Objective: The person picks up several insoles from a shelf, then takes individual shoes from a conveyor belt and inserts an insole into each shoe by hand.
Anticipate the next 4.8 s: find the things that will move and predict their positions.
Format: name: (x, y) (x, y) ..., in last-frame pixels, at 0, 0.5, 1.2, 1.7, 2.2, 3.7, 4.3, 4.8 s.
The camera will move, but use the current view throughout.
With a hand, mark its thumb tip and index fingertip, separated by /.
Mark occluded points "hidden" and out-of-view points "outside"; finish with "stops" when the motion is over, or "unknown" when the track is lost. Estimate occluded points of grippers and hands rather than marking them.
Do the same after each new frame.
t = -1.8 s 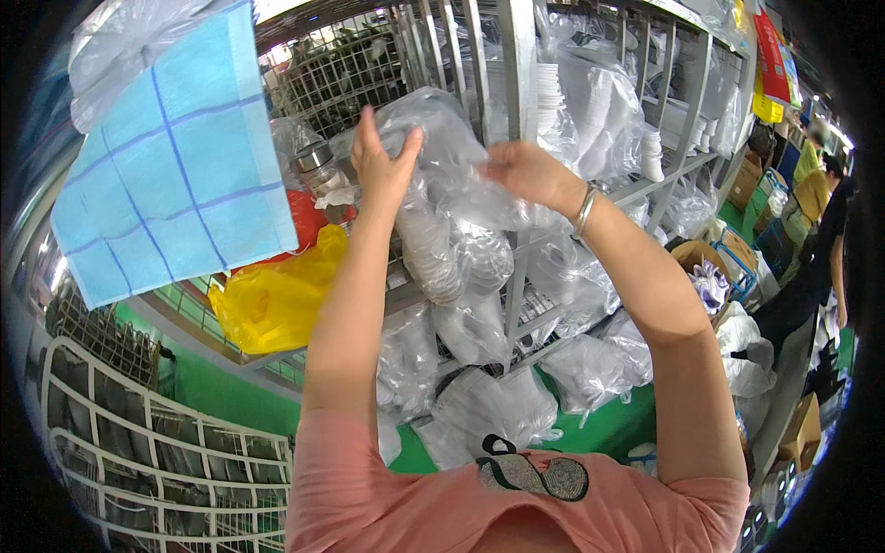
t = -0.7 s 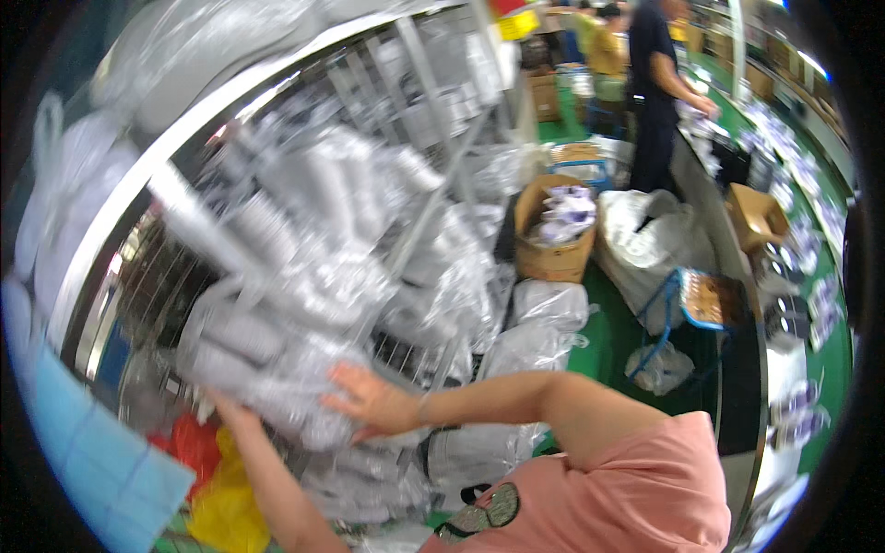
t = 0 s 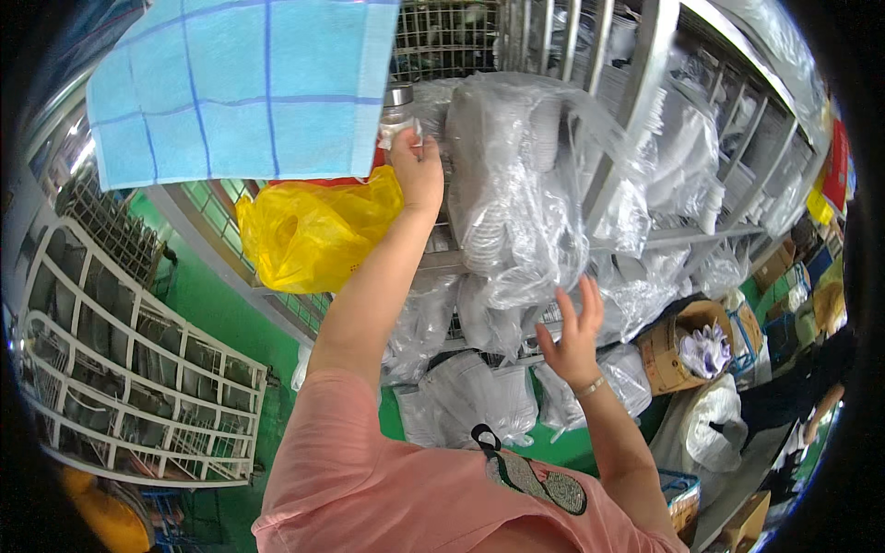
clear glass bottle: (398, 124) (368, 130) (394, 245) (524, 520) (519, 548) hidden hidden hidden
metal bottle lid: (397, 97) (387, 127) (366, 205) (554, 547) outside hidden hidden hidden
left hand: (436, 142)/(410, 129) (395, 128)/(361, 122) (425, 267)/(380, 208) (541, 533)/(550, 469) outside/(517, 502) unknown
right hand: (544, 326)/(559, 291) (530, 410)/(541, 387) (548, 362)/(588, 272) (562, 516)/(515, 528) (569, 546)/outside (536, 463)/(499, 447) (538, 478)/(501, 455) (539, 477)/(499, 454)

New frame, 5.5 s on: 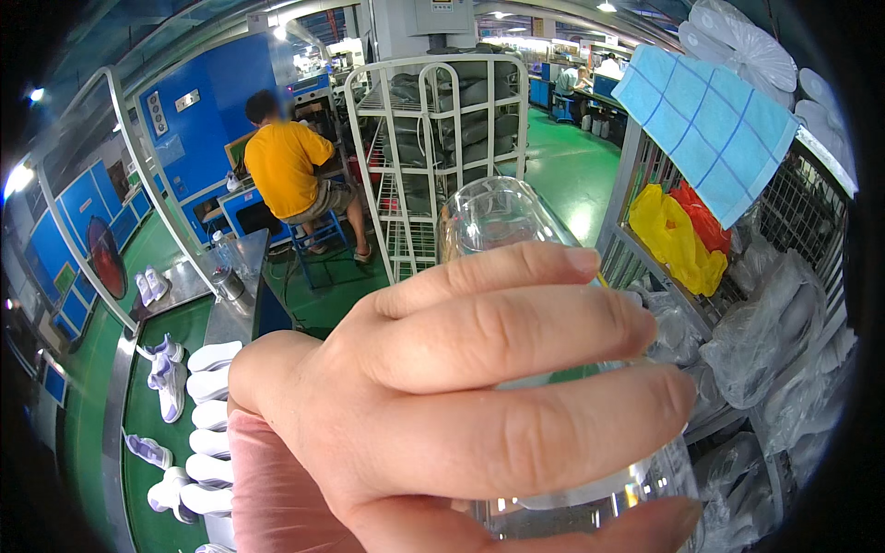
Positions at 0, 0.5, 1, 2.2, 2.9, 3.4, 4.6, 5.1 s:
clear glass bottle: (553, 366) (571, 372) (625, 371) (647, 451) (712, 297) (726, 248) hidden hidden
metal bottle lid: hidden hidden hidden (692, 446) (741, 257) (749, 205) hidden hidden
left hand: (670, 493)/(625, 435) (690, 455)/(652, 383) (727, 450)/(701, 365) (606, 486)/(674, 444) (716, 308)/(730, 269) (739, 243)/(742, 220) (772, 260)/(774, 252) unknown
right hand: (580, 491)/(595, 449) (580, 492)/(592, 449) (599, 490)/(610, 442) (659, 495)/(681, 407) (724, 255)/(746, 252) (730, 209)/(756, 196) (575, 495)/(593, 477) outside

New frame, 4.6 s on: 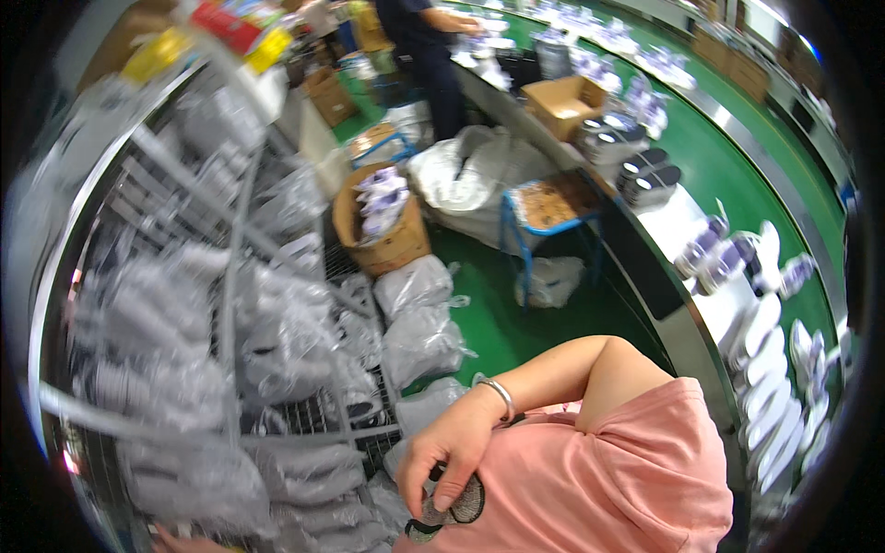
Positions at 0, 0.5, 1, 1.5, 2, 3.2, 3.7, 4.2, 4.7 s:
white and purple sneaker: (701, 246) (701, 246) (708, 241) (702, 236) (706, 236) (723, 245) (723, 245) stops
white and purple sneaker: (727, 261) (727, 261) (735, 260) (723, 264) (726, 263) (750, 256) stops
white and purple sneaker: (767, 259) (767, 259) (767, 259) (770, 249) (777, 273) (786, 258) stops
pale lavender insole: hidden hidden hidden hidden hidden (751, 252) (726, 254) (726, 257) hidden
left hand: (153, 496)/(146, 492) (548, 226)/(543, 219) (708, 291)/(725, 275) (688, 262)/(698, 264) (693, 262)/(702, 263) (733, 246)/(732, 243) (735, 242)/(727, 240) (729, 249)/(725, 242) (722, 256)/(727, 245)
right hand: (448, 510)/(423, 514) (644, 282)/(635, 279) (758, 293)/(762, 290) (764, 275)/(770, 276) (782, 298)/(784, 306) (753, 284)/(755, 283) (720, 269)/(721, 271) (720, 275)/(725, 277) (711, 277)/(709, 280)

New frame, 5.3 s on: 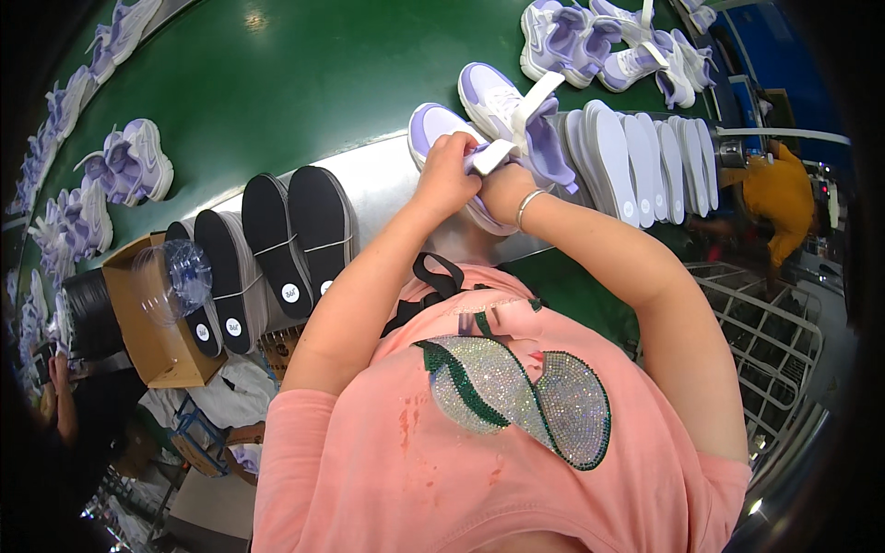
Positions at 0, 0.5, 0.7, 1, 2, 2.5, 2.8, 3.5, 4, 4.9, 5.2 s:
white and purple sneaker: (454, 159) (467, 167) (473, 160) (474, 157) (473, 162) (448, 153) stops
white and purple sneaker: (514, 124) (514, 124) (514, 124) (514, 124) (514, 124) (514, 124) (520, 127) (509, 146) (506, 142) (514, 147) (518, 149)
pale lavender insole: hidden (494, 187) (479, 187) (478, 189) (471, 196) (452, 195) stops
pale lavender insole: hidden hidden hidden hidden hidden (640, 162) (663, 156) (554, 170) (522, 164) (533, 169) (528, 174)
left hand: (471, 178)/(472, 145) (471, 165)/(469, 144) (460, 155)/(460, 139) (470, 161)/(468, 144) (442, 169)/(441, 142) (395, 116)/(400, 87) (546, 114)/(522, 80) (509, 120)/(491, 113) (512, 121)/(496, 110) (513, 122)/(496, 110) (503, 132)/(486, 117)
right hand: (486, 196)/(481, 187) (508, 236)/(503, 228) (493, 234)/(490, 227) (490, 203)/(487, 200) (502, 234)/(493, 209) (629, 171)/(645, 168) (655, 156)/(646, 164) (574, 212)/(579, 202) (523, 178)/(524, 179) (543, 206)/(543, 201) (568, 172)/(560, 153)

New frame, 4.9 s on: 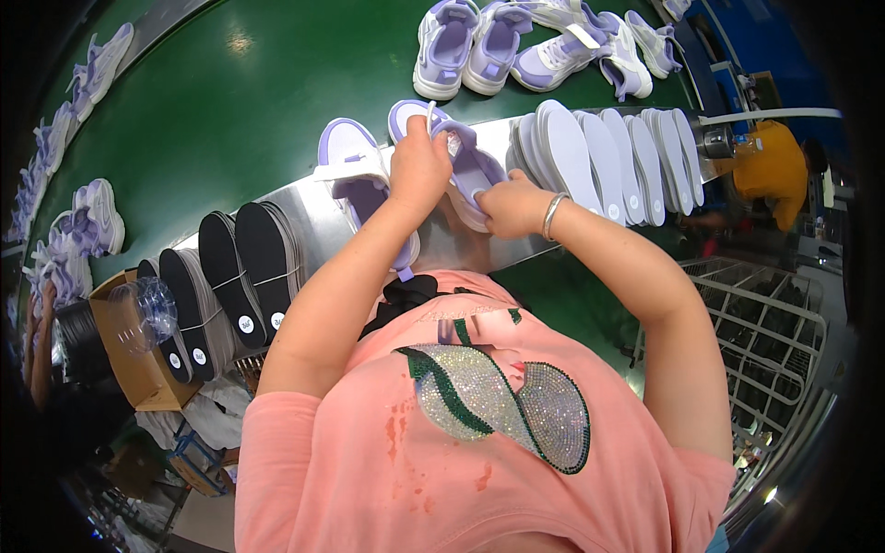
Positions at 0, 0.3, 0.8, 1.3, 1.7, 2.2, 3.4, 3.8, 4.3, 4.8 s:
white and purple sneaker: (359, 182) (359, 182) (356, 179) (245, 75) (200, 101) stops
white and purple sneaker: (449, 163) (452, 164) (427, 180) (305, 65) (258, 75) stops
white and purple sneaker: (445, 48) (445, 48) (445, 48) (445, 48) (424, 64) (425, 159) (424, 167) (415, 162) (414, 162) (419, 168)
white and purple sneaker: (496, 47) (496, 47) (496, 47) (496, 47) (478, 37) (480, 130) (491, 131) stops
pale lavender insole: (473, 184) (469, 190) (446, 207) (350, 130) (274, 76) hidden hidden hidden hidden hidden
pale lavender insole: hidden hidden hidden hidden hidden hidden (456, 192) (433, 176) (440, 185) (446, 193)
left hand: (444, 136)/(425, 126) (431, 150)/(413, 136) (410, 241)/(366, 185) (266, 99)/(230, 62) (344, 128)/(326, 111) (434, 181)/(402, 140) (423, 164)/(415, 135) (421, 180)/(415, 144) stops
right hand: (490, 223)/(492, 217) (498, 187)/(492, 165) (462, 258)/(457, 246) (445, 135)/(426, 106) (445, 106)/(444, 90) (525, 193)/(519, 170) (479, 229)/(489, 216) (439, 209)/(443, 207) (433, 202)/(433, 198) (457, 242)/(462, 234)

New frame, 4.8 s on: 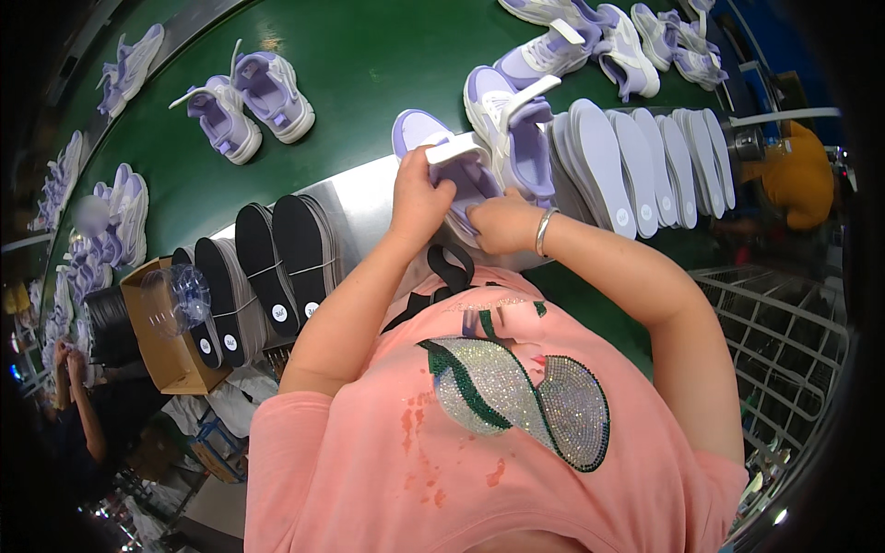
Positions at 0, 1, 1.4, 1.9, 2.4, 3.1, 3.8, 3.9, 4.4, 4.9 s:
white and purple sneaker: (442, 169) (415, 180) (412, 165) (412, 165) (412, 165) (412, 165) (412, 165) (412, 165) (412, 165) (417, 158)
white and purple sneaker: (509, 135) (511, 133) (518, 157) (515, 165) (508, 167) (504, 169) (508, 168) (508, 168) (514, 168) (513, 174)
pale lavender insole: (470, 194) (421, 216) (418, 198) (418, 198) (418, 198) (418, 198) (418, 198) (418, 198) (418, 198) hidden
pale lavender insole: hidden (643, 163) (638, 146) (663, 207) (539, 190) (519, 183) (531, 187) (530, 186) (534, 190) (535, 198)
left hand: (443, 182)/(436, 151) (391, 177)/(373, 134) (525, 154)/(506, 116) (517, 139)/(499, 126) (509, 151)/(492, 141) (510, 154)/(494, 142) (512, 154)/(497, 142) (511, 153)/(495, 142) (515, 155)/(497, 146) (503, 185)/(476, 136)
right hand: (479, 241)/(485, 234) (534, 210)/(537, 190) (625, 163)/(634, 154) (636, 170)/(632, 184) (562, 223)/(563, 207) (525, 204)/(527, 203) (551, 234)/(547, 225) (547, 231)/(543, 221) (558, 235)/(549, 226) (545, 240)/(538, 231)

